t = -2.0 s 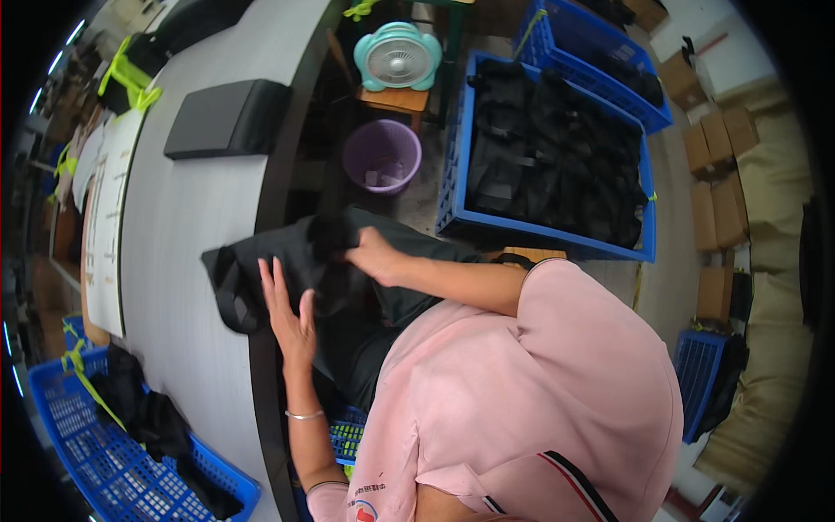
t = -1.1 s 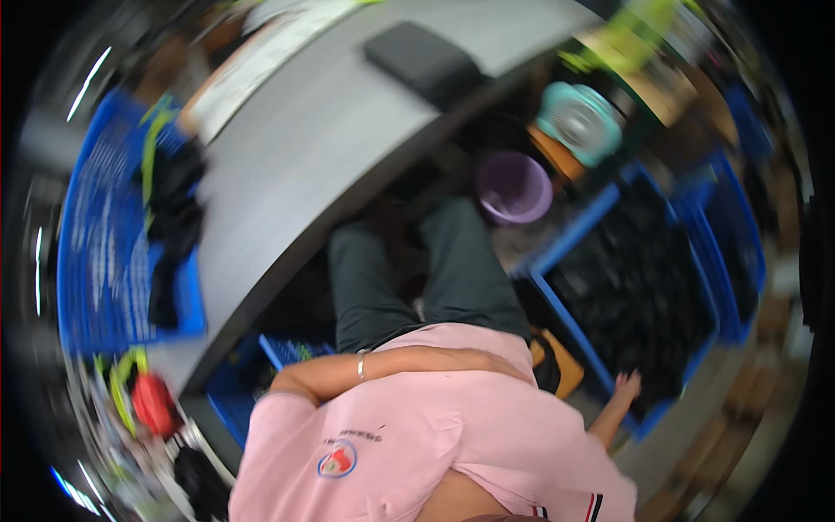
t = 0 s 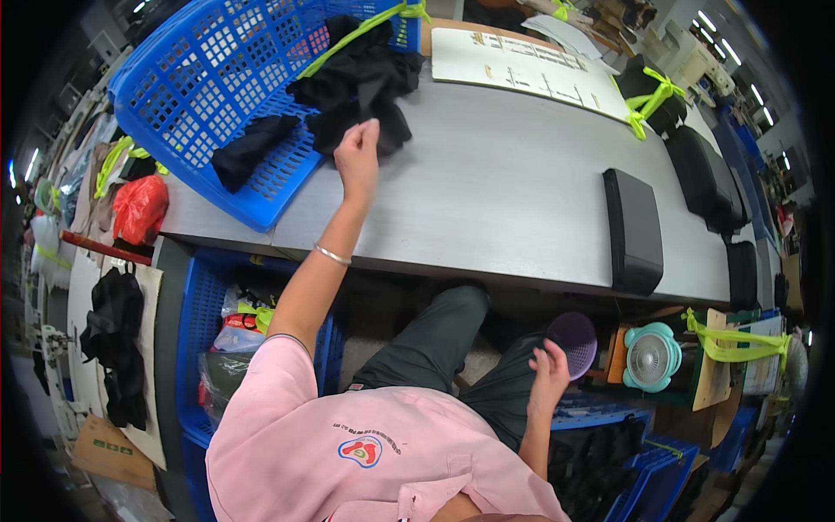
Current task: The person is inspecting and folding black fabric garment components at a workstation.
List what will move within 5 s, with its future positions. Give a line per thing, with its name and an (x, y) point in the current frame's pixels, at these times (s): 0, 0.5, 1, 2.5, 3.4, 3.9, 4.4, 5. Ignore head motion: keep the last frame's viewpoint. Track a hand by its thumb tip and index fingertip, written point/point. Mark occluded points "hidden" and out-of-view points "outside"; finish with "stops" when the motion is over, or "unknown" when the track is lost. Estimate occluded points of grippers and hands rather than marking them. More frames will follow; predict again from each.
black fabric pouch with loop: (365, 120) (529, 305) (557, 381) (496, 288) (507, 391) (478, 336) (454, 346) (466, 369)
left hand: (375, 127)/(373, 124) (531, 352)/(554, 353) (535, 442)/(553, 420) (493, 213)/(484, 234) (515, 360)/(526, 366) (533, 336)/(543, 289) (509, 347)/(526, 302) unknown
right hand: (539, 352)/(545, 342) (506, 335)/(508, 321) (555, 320)/(568, 303) (499, 366)/(510, 350) (531, 321)/(519, 341) (475, 343)/(466, 353) (490, 358)/(492, 352) (555, 351)/(543, 355)

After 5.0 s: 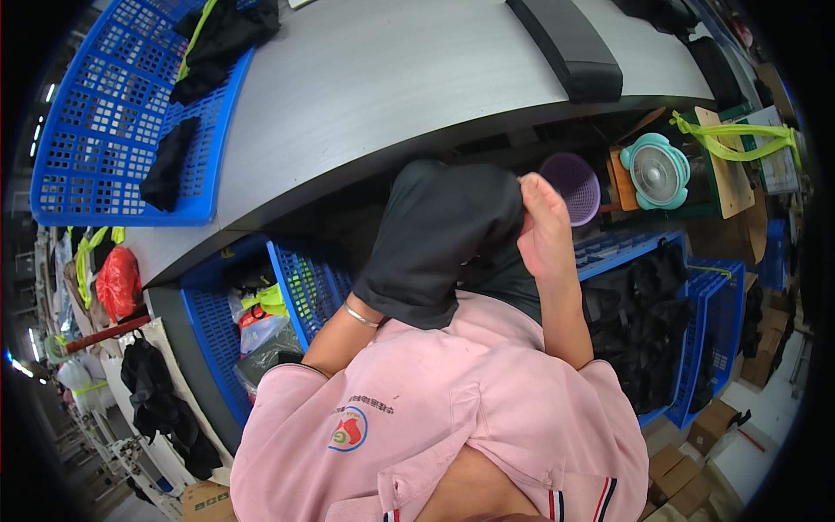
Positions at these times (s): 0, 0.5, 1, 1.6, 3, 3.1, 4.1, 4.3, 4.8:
black fabric pouch with loop: (433, 241) (422, 224) (412, 219) (351, 199) (415, 57) (420, 56) (421, 51) (412, 50) (413, 50)
right hand: (526, 182)/(515, 191) (524, 204)/(549, 168) (488, 221)/(484, 191) (466, 220)/(463, 213) (454, 85)/(454, 77) (447, 84)/(448, 77) (443, 105)/(443, 98) (471, 77)/(473, 72) (515, 58)/(530, 37)

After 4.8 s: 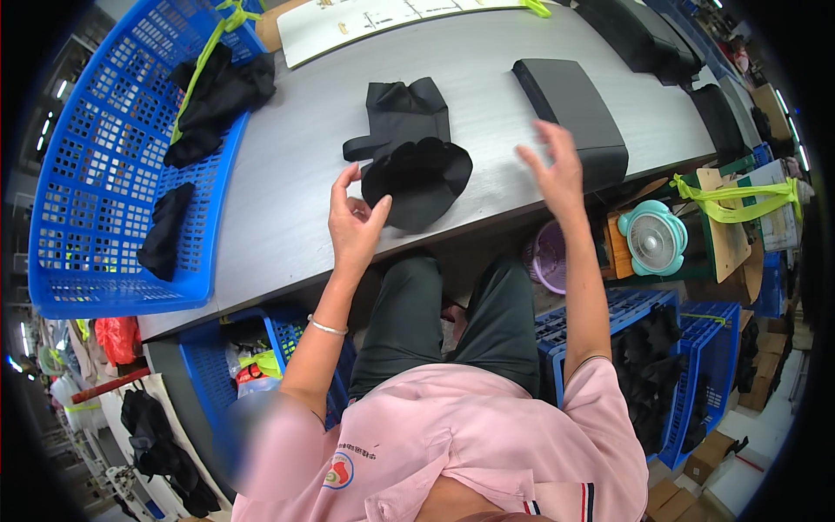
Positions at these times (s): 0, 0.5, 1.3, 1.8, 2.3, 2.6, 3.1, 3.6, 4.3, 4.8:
black fabric pouch with loop: (412, 150) (409, 152) (409, 152) (409, 152) (423, 143) (434, 188) (465, 218) (465, 223) (456, 213) (425, 203)
stiff black insert panel: (574, 115) (586, 96) (393, 299) (442, 263) (446, 249) hidden hidden hidden hidden hidden
left hand: (382, 204)/(356, 167) (420, 262)/(418, 235) (400, 301)/(414, 261) (409, 236)/(390, 214) (407, 217)/(438, 177) (444, 283)/(489, 263) (461, 310)/(426, 261) (446, 300)/(451, 269) (422, 301)/(413, 261) (387, 277)/(384, 246)
right hand: (521, 148)/(538, 123) (598, 122)/(599, 127) (457, 340)/(462, 342) (472, 309)/(473, 279) (471, 249)/(468, 217) (446, 250)/(447, 240) (486, 227)/(473, 210) (490, 243)/(478, 226) (464, 239)/(469, 218) (428, 252)/(423, 237)

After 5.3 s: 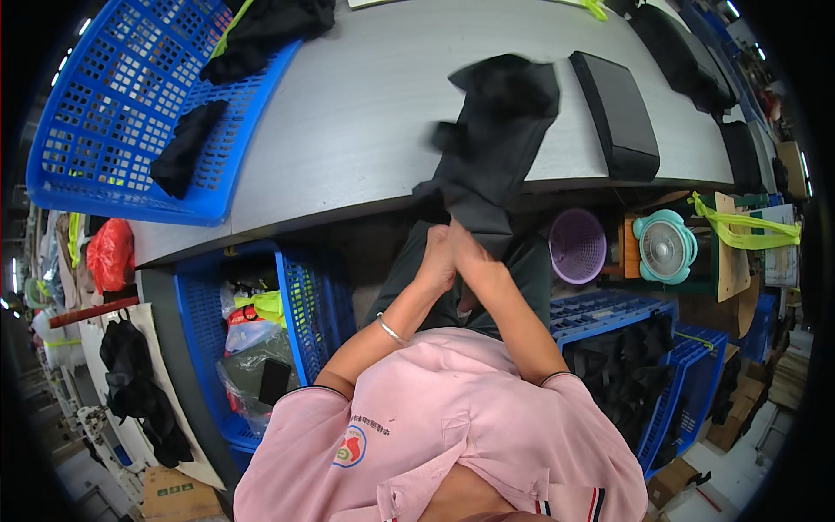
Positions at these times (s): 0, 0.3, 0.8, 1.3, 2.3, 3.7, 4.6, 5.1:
black fabric pouch with loop: (493, 144) (493, 150) (446, 203) (478, 252) hidden hidden hidden hidden
black fabric pouch with loop: (185, 149) (185, 149) (185, 149) (185, 149) (185, 149) (481, 141) (502, 227) (537, 286)
left hand: (468, 232)/(473, 239) (476, 232)/(483, 242) (431, 223)/(435, 217) (414, 244)/(427, 232) (409, 204)/(418, 189) (469, 177)/(445, 125) (521, 306)/(546, 294) (509, 227)/(509, 201)
right hand: (448, 224)/(450, 193) (463, 219)/(465, 203) (445, 313)/(436, 301) (512, 266)/(499, 257) (686, 371)/(689, 383) (499, 189)/(518, 159) (485, 230)/(481, 207) (507, 184)/(512, 159)

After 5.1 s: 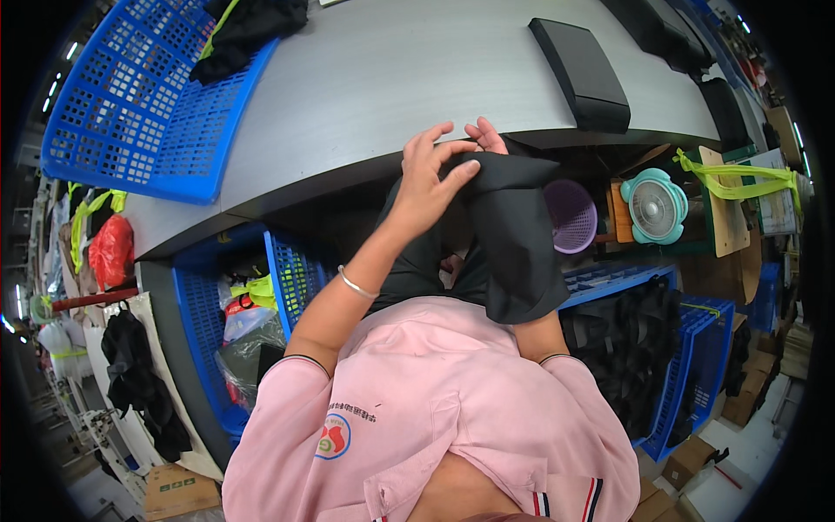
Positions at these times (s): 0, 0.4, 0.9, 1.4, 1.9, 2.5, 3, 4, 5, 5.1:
black fabric pouch with loop: (514, 235) (509, 217) (505, 151) (404, 151) (432, 187) (442, 252) (374, 215) (410, 202) (415, 84) (418, 80)
left hand: (472, 172)/(470, 148) (457, 154)/(459, 156) (512, 246)/(498, 199) (367, 88)/(379, 92) (435, 133)/(439, 148) (448, 215)/(466, 206) (403, 180)/(399, 148) (413, 235)/(414, 204) (398, 151)/(406, 142) (404, 155)/(414, 149)
right hand: (471, 139)/(478, 119) (495, 206)/(504, 176) (507, 144)/(499, 137) (408, 213)/(401, 191) (456, 166)/(455, 157) (365, 228)/(367, 235) (454, 195)/(459, 174) (448, 117)/(438, 126) (490, 59)/(488, 52) (498, 59)/(497, 54)

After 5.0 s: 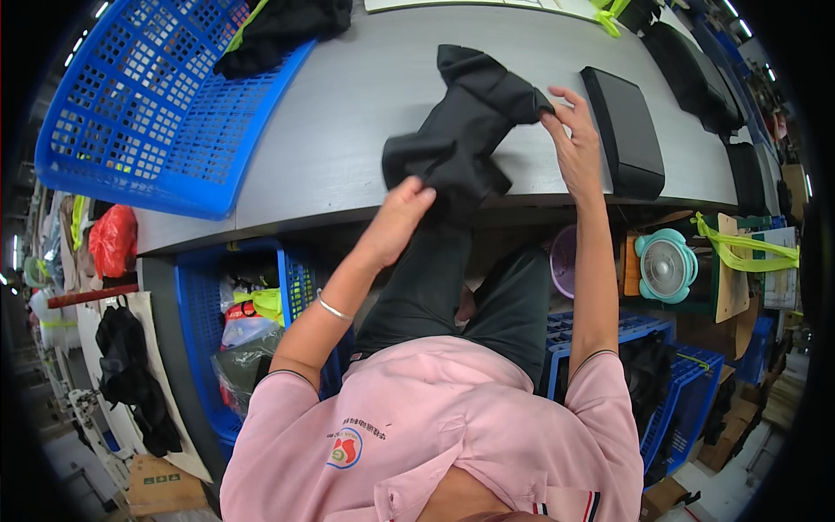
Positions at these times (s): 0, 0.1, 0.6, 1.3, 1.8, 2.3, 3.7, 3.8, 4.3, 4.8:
black fabric pouch with loop: (463, 130) (468, 128) (480, 132) (483, 121) (498, 117) (490, 118) (490, 118) (490, 118) (490, 118) (499, 108)
stiff black insert panel: (628, 128) (628, 128) (628, 128) (628, 128) (628, 128) (633, 123) (490, 261) (486, 272) (489, 272) (501, 216)
left hand: (432, 197)/(439, 185) (441, 206)/(450, 199) (453, 152)/(454, 131) (415, 143)/(418, 124) (439, 149)/(430, 114) (452, 165)/(437, 137) (425, 227)/(456, 225) (449, 254)/(444, 245) (452, 244)/(451, 235) (451, 159)/(467, 132)
right hand: (545, 117)/(544, 107) (551, 116)/(550, 108) (501, 157)/(495, 144) (531, 158)/(544, 145) (535, 176)/(551, 153) (626, 140)/(631, 136) (534, 304)/(538, 286) (546, 304)/(546, 287) (552, 309)/(548, 292) (520, 269)/(528, 235)

